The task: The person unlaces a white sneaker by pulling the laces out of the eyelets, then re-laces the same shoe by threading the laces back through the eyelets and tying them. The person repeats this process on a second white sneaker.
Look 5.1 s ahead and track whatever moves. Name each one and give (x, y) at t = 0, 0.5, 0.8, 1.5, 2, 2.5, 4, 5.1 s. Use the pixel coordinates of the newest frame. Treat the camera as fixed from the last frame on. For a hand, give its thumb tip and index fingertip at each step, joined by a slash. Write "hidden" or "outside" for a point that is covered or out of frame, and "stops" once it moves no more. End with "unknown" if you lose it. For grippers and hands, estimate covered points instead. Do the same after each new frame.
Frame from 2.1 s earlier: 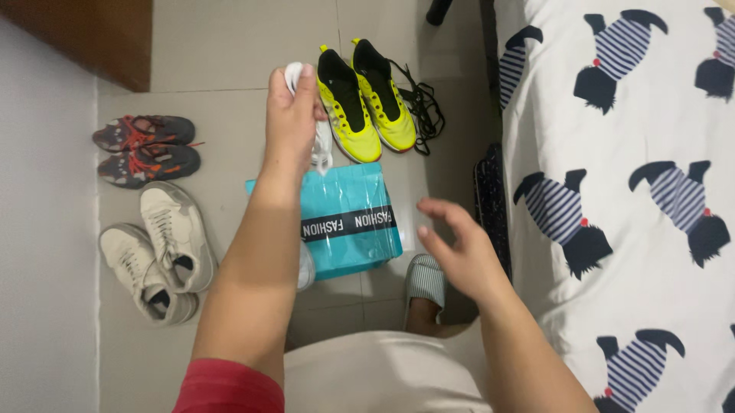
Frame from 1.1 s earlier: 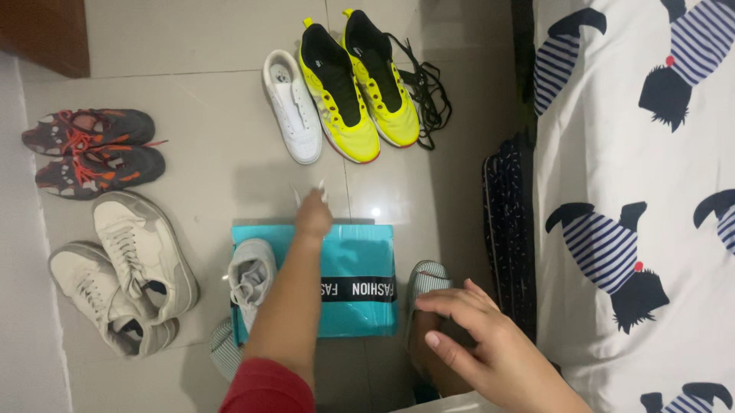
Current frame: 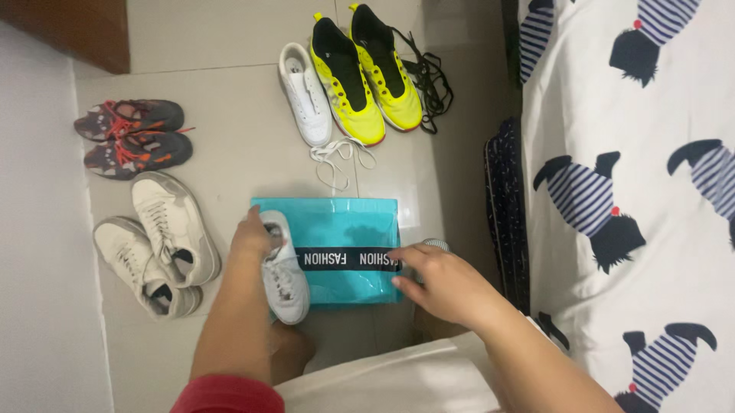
white sneaker with laces: (283, 268) (284, 267) (291, 260) outside outside outside (196, 370) (365, 407)
teal FASHION shoe box: (328, 251) (328, 251) (328, 251) (328, 251) (328, 251) (350, 243) (354, 227) (360, 345)
white shoelace: (281, 278) (283, 281) (288, 283) hidden outside outside outside outside
left hand: (282, 242)/(256, 210) (255, 222)/(249, 220) (248, 193)/(237, 188) (298, 232)/(253, 194) (359, 253)/(333, 218) (251, 210)/(218, 199) (274, 201)/(245, 187) (346, 223)/(325, 210)
right hand: (397, 283)/(393, 255) (385, 281)/(383, 254) (380, 260)/(379, 227) (373, 280)/(381, 227) (370, 267)/(378, 214) (386, 304)/(388, 295) (375, 215)/(373, 202) (408, 199)/(414, 198)

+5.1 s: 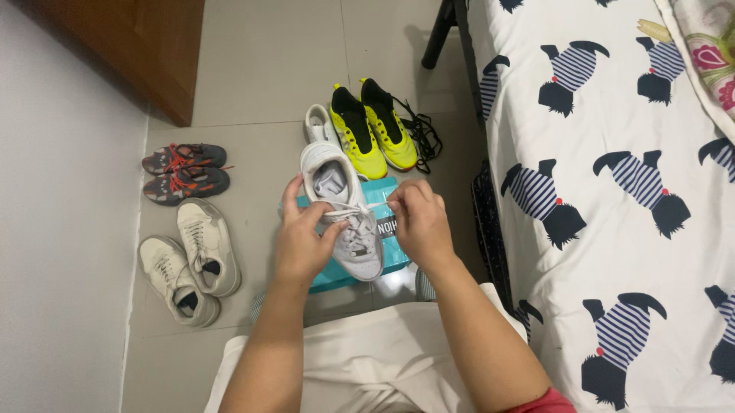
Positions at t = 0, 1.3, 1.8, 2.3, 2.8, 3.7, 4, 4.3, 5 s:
white sneaker with laces: (342, 212) (357, 227) (365, 235) (363, 237) (360, 235) (352, 231) (349, 225) (348, 224) (341, 223)
white shoelace: (355, 215) (362, 223) (365, 228) (362, 229) (362, 227) (358, 217) (359, 212) (357, 207) (361, 211)
left hand: (346, 226)/(331, 215) (360, 231)/(348, 215) (359, 228)/(363, 211) (358, 232)/(353, 221) (354, 230)/(349, 221) (353, 218)/(349, 208) (350, 219)/(346, 210) (344, 212)/(341, 207) (366, 240)/(346, 213)
right hand: (391, 203)/(394, 201) (369, 216)/(375, 210) (367, 225)/(371, 216) (362, 228)/(364, 221) (367, 219)/(367, 211) (366, 215)/(364, 212) (368, 213)/(366, 209) (371, 207)/(371, 202) (376, 207)/(375, 201)

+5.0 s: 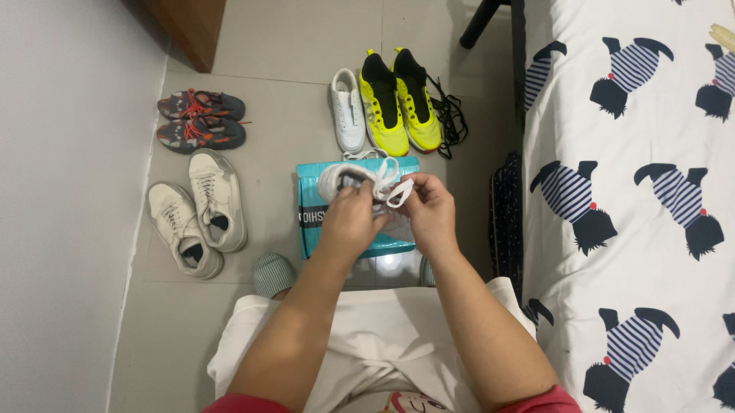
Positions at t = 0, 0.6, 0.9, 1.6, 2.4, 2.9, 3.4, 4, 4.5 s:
white sneaker with laces: (365, 198) (367, 198) (373, 196) (374, 206) (341, 192) (367, 201) (345, 187) (360, 196) (369, 202)
white shoelace: (388, 189) (383, 193) (386, 200) (390, 202) (392, 176) (377, 191) (402, 219) (371, 211) (381, 211)
left hand: (388, 219)/(373, 189) (367, 201)/(365, 191) (374, 199)/(373, 188) (380, 206)/(379, 197) (344, 188)/(342, 184) (370, 198)/(370, 192) (348, 185)/(348, 180) (365, 194)/(364, 187) (376, 203)/(375, 196)
right hand: (404, 188)/(404, 181) (449, 164)/(444, 158) (390, 201)/(390, 181) (395, 197)/(395, 188) (515, 161)/(518, 153) (386, 191)/(388, 187) (494, 191)/(476, 181) (390, 208)/(390, 205) (388, 199)/(390, 183)

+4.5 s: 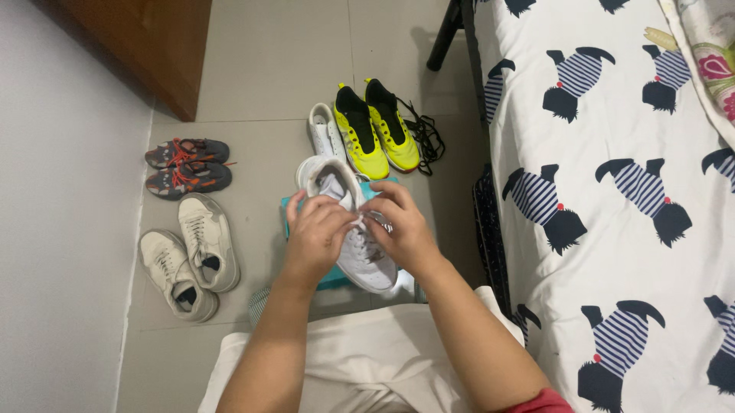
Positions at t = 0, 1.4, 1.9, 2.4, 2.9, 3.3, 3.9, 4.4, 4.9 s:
white sneaker with laces: (348, 225) (343, 223) (339, 223) (326, 215) (320, 211) (329, 217) (308, 214) (344, 234) (343, 231)
white shoelace: (359, 232) (369, 221) (357, 224) (353, 220) (349, 226) (363, 207) (354, 202) (359, 241) (356, 239)
left hand: (355, 225)/(353, 218) (343, 223)/(344, 223) (336, 222)/(340, 222) (322, 211)/(325, 210) (315, 209)/(319, 208) (324, 216)/(326, 215) (305, 212)/(309, 212) (350, 233)/(353, 234) (344, 244)/(348, 221)
right hand: (365, 220)/(364, 205) (413, 186)/(412, 180) (365, 226)/(363, 202) (384, 223)/(379, 209) (380, 253)/(380, 229) (428, 186)/(433, 182) (457, 191)/(458, 179) (364, 243)/(352, 212) (365, 238)/(360, 222)

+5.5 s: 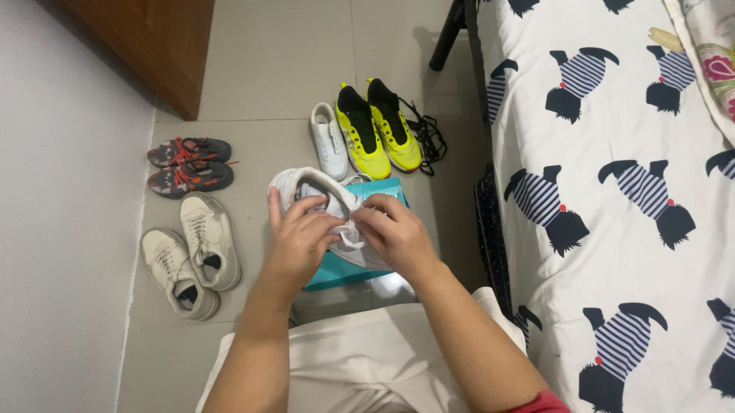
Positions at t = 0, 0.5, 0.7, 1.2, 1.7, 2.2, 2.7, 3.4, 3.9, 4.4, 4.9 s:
white sneaker with laces: (335, 219) (331, 209) (330, 207) (336, 205) (339, 210) (348, 207) (337, 209) (327, 201) (342, 203) (326, 197) (345, 215)
left hand: (338, 238)/(338, 224) (341, 233)/(343, 222) (338, 232)/(339, 220) (343, 229)/(347, 220) (338, 230)/(342, 218) (334, 227)/(335, 214) (338, 230)/(350, 220) (324, 219)/(330, 204) (338, 229)/(349, 219) (318, 216)/(324, 205) (345, 231)/(348, 225)
right hand: (358, 226)/(356, 214) (350, 233)/(360, 222) (351, 230)/(356, 222) (356, 235)/(364, 233) (360, 264)/(365, 255) (355, 260)/(356, 256) (364, 228)/(370, 229) (363, 298)/(357, 295) (367, 242)/(366, 243) (356, 286)/(361, 282) (378, 234)/(357, 218)

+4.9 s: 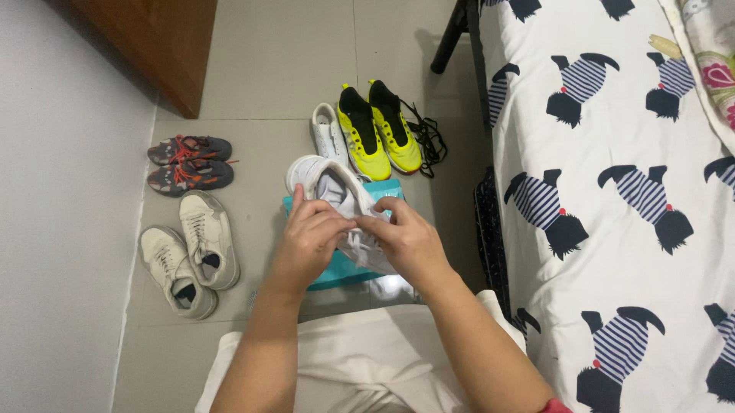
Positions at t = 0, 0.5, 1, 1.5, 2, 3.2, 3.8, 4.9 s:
white shoelace: (358, 235) (369, 234) (369, 232) (365, 234) (381, 220) (375, 232) (365, 230) (366, 230)
left hand: (346, 232)/(350, 225) (348, 239)/(354, 231) (351, 241)/(355, 229) (352, 238)/(358, 233) (345, 238)/(348, 229) (342, 237)/(344, 231) (346, 236)/(347, 230) (336, 218)/(332, 212)
right hand: (379, 235)/(359, 219) (393, 206)/(395, 202) (393, 221)/(392, 214) (377, 238)/(365, 213) (479, 173)/(480, 177) (438, 191)/(443, 171) (371, 227)/(379, 204) (378, 217)/(379, 204)

